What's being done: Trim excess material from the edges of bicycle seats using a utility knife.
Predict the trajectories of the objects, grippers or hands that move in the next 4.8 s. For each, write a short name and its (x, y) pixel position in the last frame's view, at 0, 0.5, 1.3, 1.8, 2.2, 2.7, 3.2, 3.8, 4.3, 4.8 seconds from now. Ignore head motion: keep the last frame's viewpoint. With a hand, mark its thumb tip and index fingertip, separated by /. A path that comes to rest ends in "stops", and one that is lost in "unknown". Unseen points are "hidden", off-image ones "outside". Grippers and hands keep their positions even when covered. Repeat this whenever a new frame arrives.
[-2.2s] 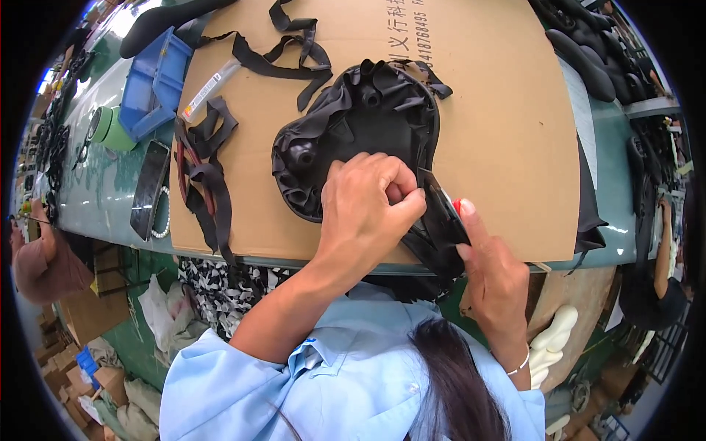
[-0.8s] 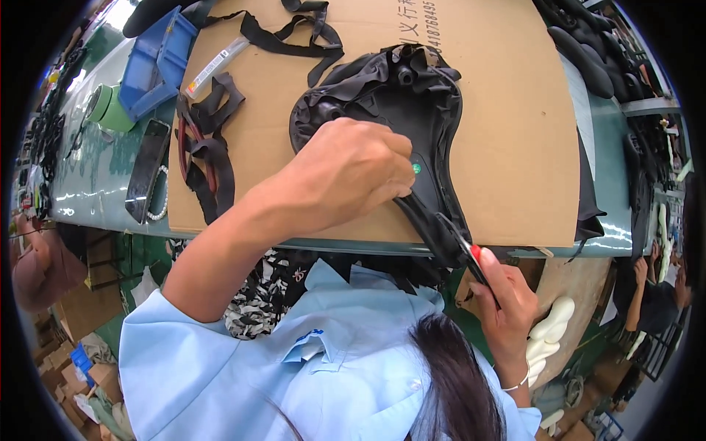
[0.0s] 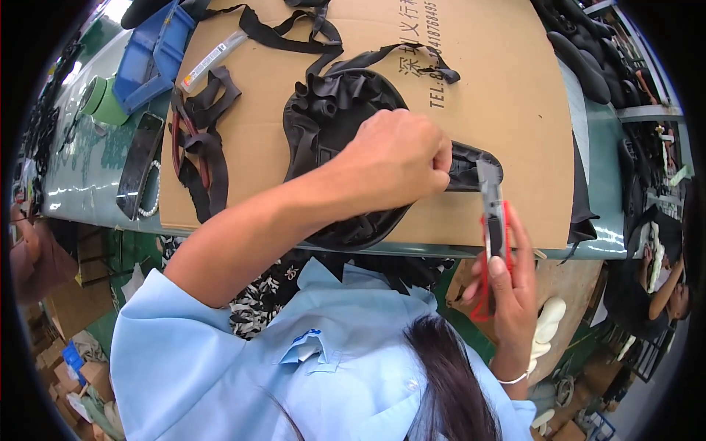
red utility knife: (494, 237) (444, 278) (489, 158) (466, 224) (462, 213) (455, 183) (451, 195) (441, 202) (483, 171) (469, 234)
black bicycle seat: (370, 160) (368, 166) (342, 159) (351, 156) (320, 137) (356, 112) (356, 130) (335, 124) (365, 157) (351, 214)
black trim strip: hidden hidden hidden hidden hidden (431, 33) (412, 62) (392, 94) (362, 102) (332, 20)
left hand: (437, 178)/(426, 168) (452, 129)/(444, 125) (432, 178)/(401, 181) (407, 171)/(396, 188) (420, 145)/(405, 146) (429, 21)/(415, 34) (393, 111)/(409, 77) (366, 74)/(354, 71) (313, 69)/(330, 80) outside
right hand: (499, 254)/(511, 209) (453, 303)/(440, 247) (478, 180)/(483, 149) (481, 249)/(462, 198) (465, 235)/(468, 182) (454, 200)/(460, 150) (452, 216)/(456, 160) (443, 217)/(443, 167) (489, 196)/(486, 147) (484, 265)/(474, 204)

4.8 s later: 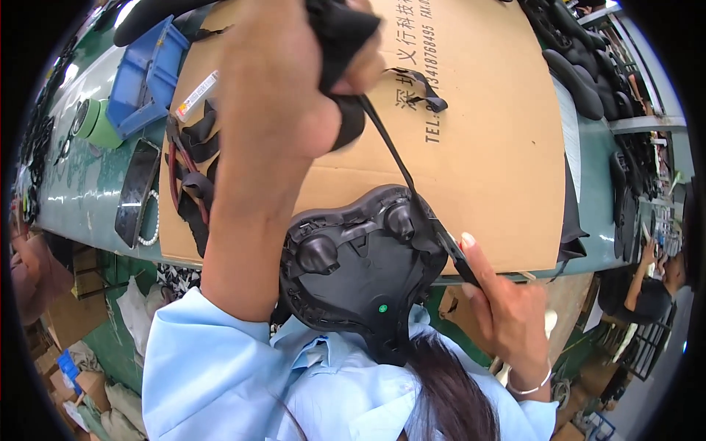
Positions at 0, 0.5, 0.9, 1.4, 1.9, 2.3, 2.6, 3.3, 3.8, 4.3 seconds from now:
red utility knife: (463, 265) (445, 296) (499, 124) outside (469, 69) (501, 221) (490, 219) (477, 208) (492, 263) (484, 284)
black bicycle seat: (364, 270) (371, 265) (387, 194) hidden hidden hidden hidden hidden hidden hidden
black bicycle seat: hidden hidden outside outside (431, 20) (421, 140) (405, 147) (404, 142) (413, 145) (418, 148)
black trim strip: (347, 77) (129, 29) (279, 158) stops
left hand: outside/(298, 23) (324, 48)/(306, 26) (364, 133)/(346, 106) (367, 24)/(362, 26) (386, 24)/(358, 23) (415, 133)/(378, 131) (448, 169)/(428, 165) (438, 161)/(426, 164) (460, 196)/(447, 186) (458, 257)/(438, 245)
right hand: (477, 292)/(469, 239) (431, 317)/(461, 276) (483, 139)/(491, 117) outside (445, 69)/(437, 64) (489, 230)/(490, 213) (490, 233)/(502, 201) (473, 225)/(475, 182) (499, 281)/(500, 239) (477, 301)/(498, 264)

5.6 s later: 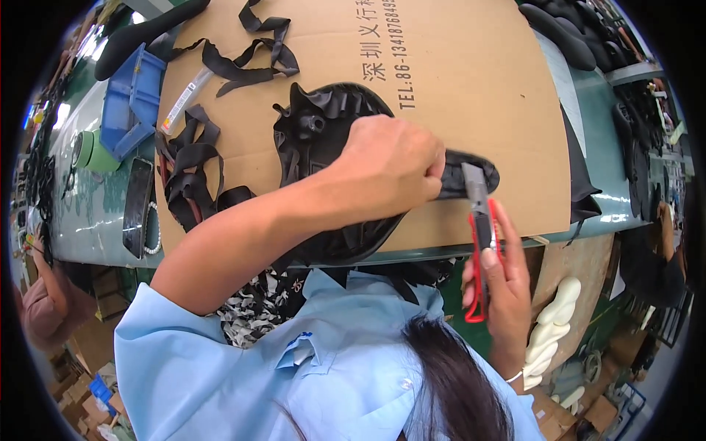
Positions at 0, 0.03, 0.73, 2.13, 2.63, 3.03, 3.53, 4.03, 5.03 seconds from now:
red utility knife: (483, 240) (474, 244) (494, 237) (446, 206) (443, 152) (438, 152) (432, 204) (424, 204) (462, 235)
black bicycle seat: (359, 176) (358, 173) (357, 172) (334, 159) (289, 135) (317, 117) (331, 120) (311, 132) (340, 203)
black trim strip: hidden hidden hidden hidden hidden (390, 83) (379, 96) (368, 110) (210, 55)
left hand: (426, 182)/(416, 174) (429, 178)/(418, 170) (412, 56)/(393, 40) (380, 176)/(373, 192) (375, 138)/(364, 136) (386, 46)/(368, 62) (348, 39)/(363, 40) (367, 67)/(342, 79) outside/(170, 34)
right hand: (489, 247)/(494, 205) (481, 248)/(483, 208) (469, 269)/(458, 233) (471, 242)/(453, 191) (467, 173)/(445, 125) (444, 174)/(439, 129) (440, 228)/(438, 178) (426, 223)/(427, 177) (484, 269)/(472, 219)

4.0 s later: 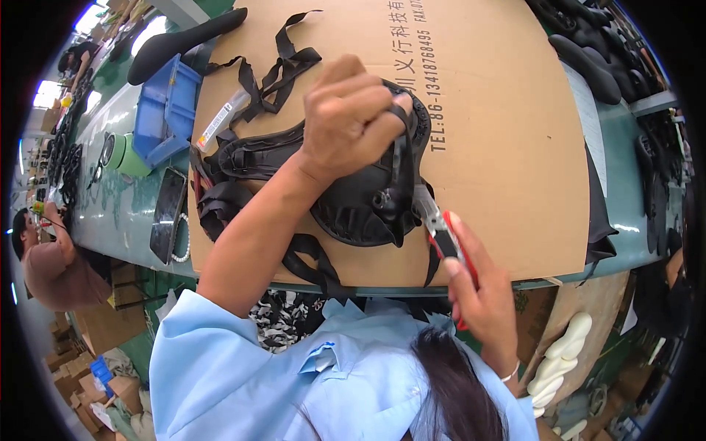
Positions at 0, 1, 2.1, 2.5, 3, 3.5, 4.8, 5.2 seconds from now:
red utility knife: (447, 248) (479, 278) (583, 55) (582, 98) (456, 292) (516, 246) (478, 331) (504, 301)
black bicycle seat: (347, 176) (360, 249) hidden hidden hidden hidden hidden hidden
black bicycle seat: (588, 69) (588, 69) (589, 68) (583, 52) (416, 170) (407, 176) (411, 207) (408, 197)
black trim strip: (402, 154) (252, 93) (335, 108) stops
left hand: (403, 113)/(379, 124) (167, 33)/(211, 79) outside (358, 3)/(364, 15) (373, 151)/(370, 129) (459, 204)/(441, 202) (396, 171)/(399, 168) (410, 257)/(419, 241)
right hand: (447, 266)/(452, 221) (496, 311)/(490, 265) (572, 45)/(576, 47) (566, 94)/(575, 79) (469, 292)/(474, 266) (507, 266)/(523, 236) (474, 348)/(489, 313) (495, 317)/(524, 289)

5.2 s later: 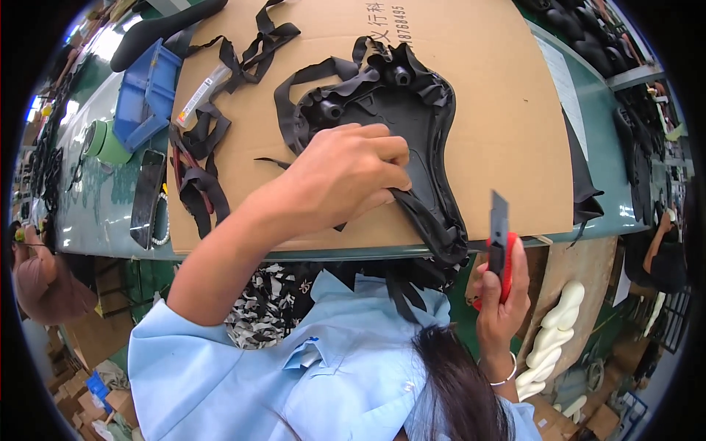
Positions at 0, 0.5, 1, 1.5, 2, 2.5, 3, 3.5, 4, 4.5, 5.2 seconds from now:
red utility knife: (498, 254) (459, 234) (495, 239) (522, 234) (497, 227) (456, 245) (505, 222) (481, 221) (473, 169) (492, 185) (466, 177)
black bicycle seat: (388, 138) (389, 135) (394, 139) (394, 145) (385, 161) (387, 167) (382, 151) (388, 167) (369, 162) (353, 159) (359, 166)
black trim strip: hidden hidden hidden hidden hidden (449, 166) (422, 133) (416, 148) hidden hidden hidden
left hand: (395, 209)/(403, 191) (401, 177)/(399, 173) (412, 179)/(409, 176) (419, 189)/(414, 186) (457, 176)/(447, 168) (468, 158)/(453, 159) (422, 119)/(412, 105) (402, 106)/(395, 103) (308, 146)/(293, 135) (427, 174)/(408, 174) (414, 186)/(393, 206)
right hand: (490, 272)/(516, 239) (477, 263)/(449, 221) (503, 266)/(482, 227) (538, 254)/(507, 222) (495, 241)/(504, 203) (465, 248)/(456, 215) (510, 226)/(491, 207) (481, 243)/(463, 205) (449, 181)/(456, 164) (494, 196)/(502, 160) (490, 210)/(473, 155)

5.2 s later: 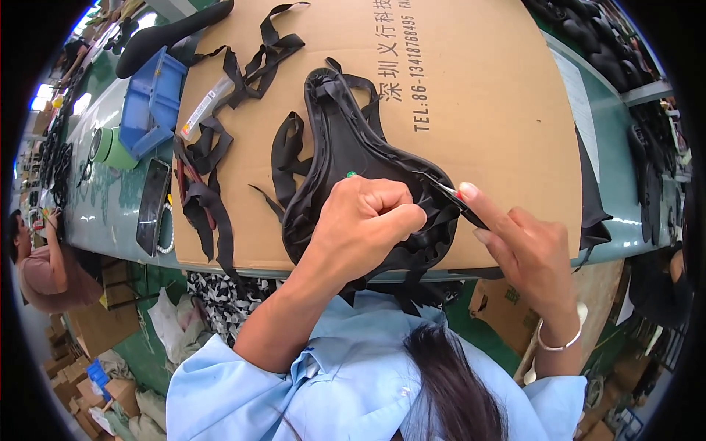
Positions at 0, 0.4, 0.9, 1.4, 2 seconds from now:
red utility knife: (469, 207) (481, 261) (443, 177) (420, 232) (435, 210)
black bicycle seat: (359, 193) (366, 185) (306, 180) (315, 132) (322, 163)
black trim strip: hidden (421, 203) (415, 143) (394, 38) (395, 140)
left hand: (414, 216)/(391, 235) (386, 186)/(390, 209) (396, 144)/(373, 142) outside/(392, 4) (384, 135)/(366, 132)
right hand: (492, 240)/(477, 187) (480, 288)/(488, 240) (448, 202)/(440, 155) (422, 252)/(439, 202) (437, 226)/(431, 183)

